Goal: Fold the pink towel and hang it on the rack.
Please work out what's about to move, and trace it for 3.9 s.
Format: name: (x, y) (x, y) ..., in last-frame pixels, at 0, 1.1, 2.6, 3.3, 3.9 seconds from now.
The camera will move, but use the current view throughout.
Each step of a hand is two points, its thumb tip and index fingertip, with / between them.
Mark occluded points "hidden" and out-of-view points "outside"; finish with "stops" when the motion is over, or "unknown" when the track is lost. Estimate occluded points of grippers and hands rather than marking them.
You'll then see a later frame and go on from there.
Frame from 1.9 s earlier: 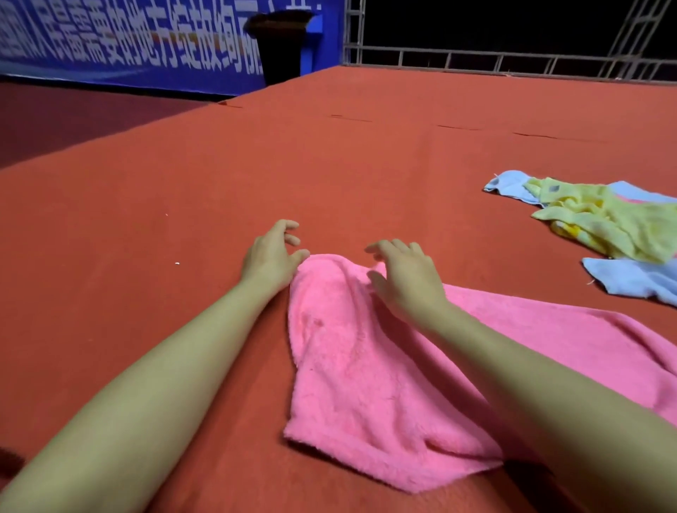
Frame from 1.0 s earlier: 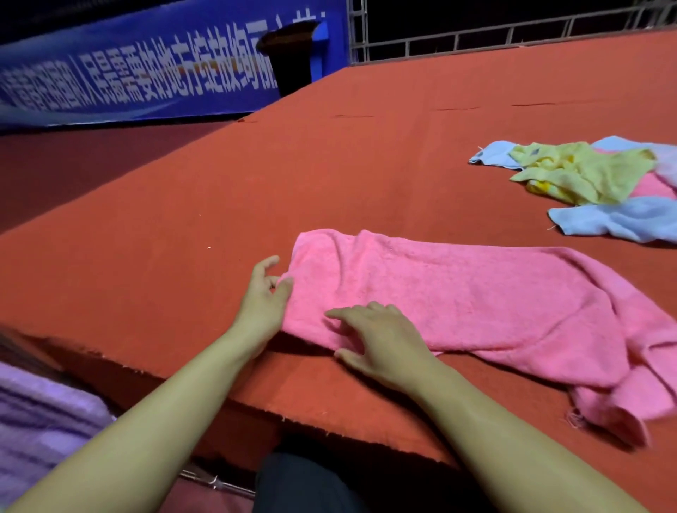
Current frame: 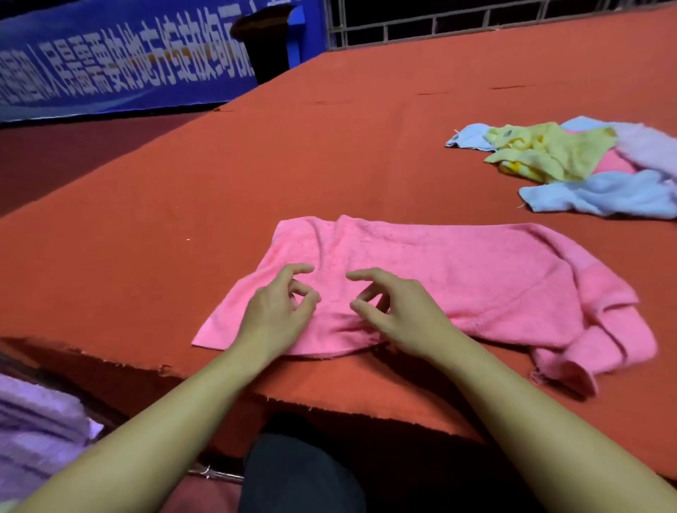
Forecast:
pink towel: (450, 275) (403, 274) (530, 277) (546, 298) (471, 265)
left hand: (313, 295)/(314, 271) (598, 270)/(619, 256) (670, 208)/outside outside (670, 349)/outside
right hand: (354, 305)/(344, 279) (620, 272)/(655, 258) outside outside outside

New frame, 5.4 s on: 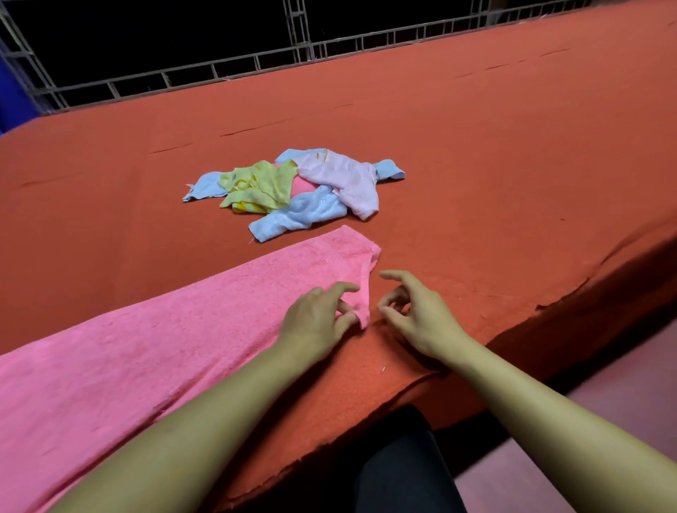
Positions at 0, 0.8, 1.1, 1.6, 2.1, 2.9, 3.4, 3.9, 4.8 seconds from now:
pink towel: (175, 344) (230, 330) (299, 347) (301, 347) (305, 341) (269, 335) (269, 335) (237, 346) (238, 351)
left hand: (359, 313)/(358, 287) (405, 295)/(401, 275) (363, 248)/(363, 236) (352, 233)/(338, 221) (350, 220)/(351, 220) (351, 227)/(345, 207) (174, 415)/(169, 390) (107, 509)/(113, 470) outside
right hand: (383, 309)/(380, 275) (441, 295)/(445, 263) (449, 304)/(450, 270) (450, 308)/(448, 272) (447, 300)/(452, 262) (444, 290)/(442, 257) (271, 394)/(249, 369) (222, 438)/(200, 410) outside/(72, 508)

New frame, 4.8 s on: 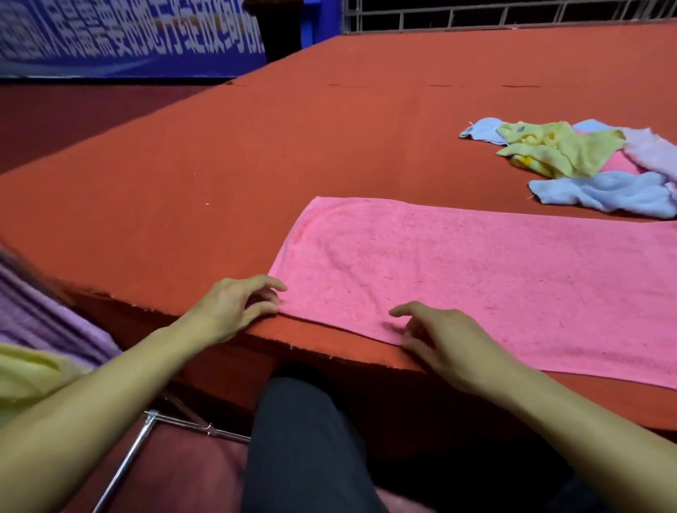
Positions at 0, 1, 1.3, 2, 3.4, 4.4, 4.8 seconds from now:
pink towel: (508, 286) (418, 294) (430, 288) (501, 285) (482, 305) (513, 287) (550, 303)
left hand: (276, 309)/(285, 293) (316, 193)/(322, 182) (311, 181)/(317, 168) (259, 275)/(269, 259) (418, 304)/(426, 286) (651, 292)/(665, 281) outside
right hand: (402, 337)/(389, 312) (390, 203)/(392, 191) (410, 199)/(408, 184) (410, 295)/(399, 260) (481, 318)/(479, 288) outside outside

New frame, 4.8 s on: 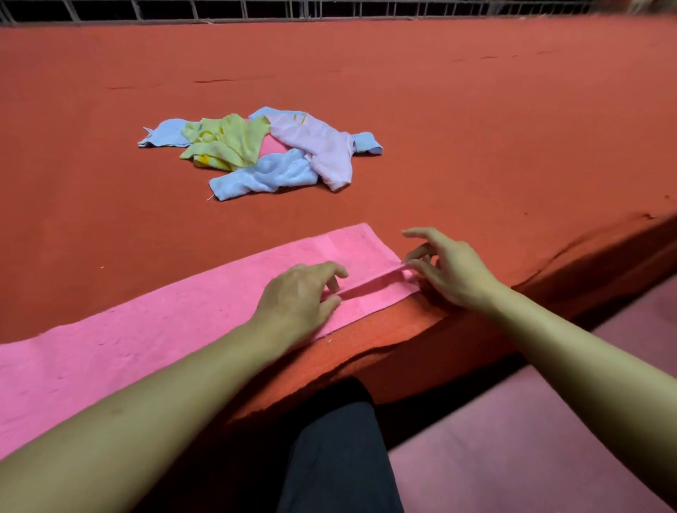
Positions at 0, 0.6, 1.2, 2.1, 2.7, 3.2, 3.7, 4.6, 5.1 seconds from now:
pink towel: (190, 323) (212, 302) (277, 327) (247, 325) (247, 325) (215, 319) (204, 329) (184, 337) (169, 343)
left hand: (344, 297)/(346, 271) (358, 272)/(360, 263) (376, 231)/(372, 222) (380, 211)/(373, 193) (144, 368)/(143, 346) (113, 436)/(110, 409) (97, 425)/(108, 400) (175, 402)/(179, 385) (186, 408)/(191, 394)
right hand: (409, 264)/(403, 235) (423, 260)/(424, 234) (400, 284)/(405, 252) (425, 268)/(430, 235) (239, 343)/(223, 322) (247, 354)/(234, 338) (264, 355)/(226, 335) (336, 331)/(320, 306) (360, 335)/(342, 310)

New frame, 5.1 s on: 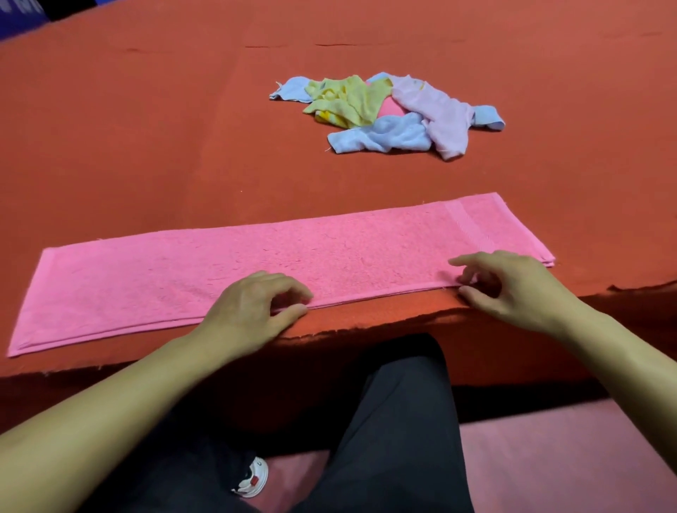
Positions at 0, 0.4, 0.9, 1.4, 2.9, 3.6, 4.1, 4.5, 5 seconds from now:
pink towel: (296, 257) (268, 265) (275, 267) (226, 268) (313, 281) (356, 271) (331, 261) (318, 266) (312, 275)
left hand: (306, 308)/(310, 299) (186, 286)/(197, 275) (76, 251)/(76, 232) (34, 252)/(26, 221) (387, 230)/(387, 212) (390, 225)/(398, 210) (404, 276)/(416, 260) (396, 290)/(410, 272) (261, 302)/(261, 282)
right hand: (463, 292)/(450, 265) (288, 270)/(273, 250) (172, 238)/(164, 225) (157, 230)/(143, 204) (495, 196)/(484, 177) (526, 193)/(516, 159) (562, 260)/(540, 226) (555, 227)/(546, 212) (364, 282)/(352, 261)

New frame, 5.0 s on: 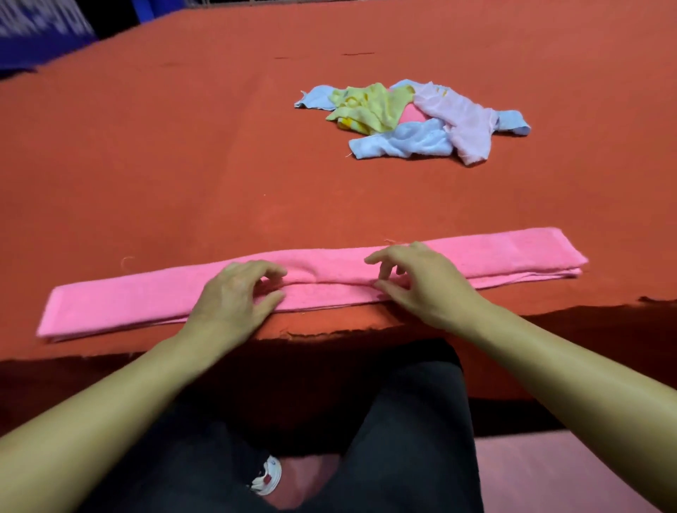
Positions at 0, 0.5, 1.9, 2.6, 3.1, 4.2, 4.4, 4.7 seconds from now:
pink towel: (328, 275) (316, 278) (298, 280) (298, 280) (298, 280) (345, 262) (362, 259) (385, 260)
left hand: (278, 300)/(279, 280) (256, 303)/(261, 281) (134, 304)/(149, 265) (295, 272)/(299, 235) (400, 288)/(403, 251) (511, 247)/(521, 218) (527, 240)/(530, 209) (564, 222)/(536, 211)
right hand: (378, 284)/(367, 263) (378, 284)/(366, 261) (300, 286)/(288, 274) (329, 269)/(330, 252) (428, 277)/(431, 244) (533, 242)/(531, 208) (536, 235)/(538, 201) (547, 203)/(538, 193)

